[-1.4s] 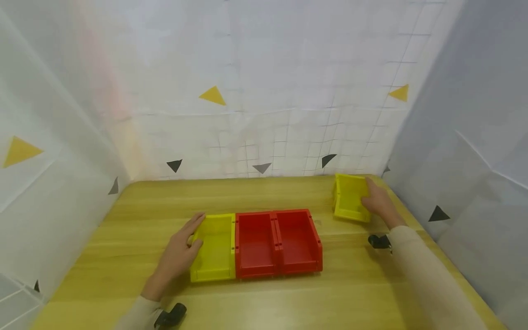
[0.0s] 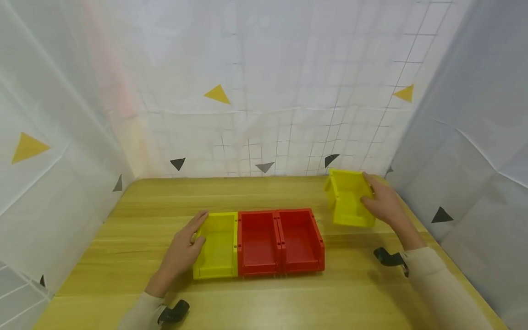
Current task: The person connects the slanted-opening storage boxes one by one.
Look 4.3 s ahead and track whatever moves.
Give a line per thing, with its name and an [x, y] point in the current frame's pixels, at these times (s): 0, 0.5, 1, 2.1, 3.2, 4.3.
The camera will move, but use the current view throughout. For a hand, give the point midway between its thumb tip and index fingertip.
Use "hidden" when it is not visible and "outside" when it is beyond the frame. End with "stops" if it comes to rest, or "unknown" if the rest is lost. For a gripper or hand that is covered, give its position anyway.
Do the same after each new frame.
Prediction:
yellow slanted-opening storage box: [351, 198] [348, 209] [347, 217] [345, 226] [342, 229] [340, 231]
right hand: [369, 185] [366, 193] [364, 200] [361, 209] [359, 212] [358, 214]

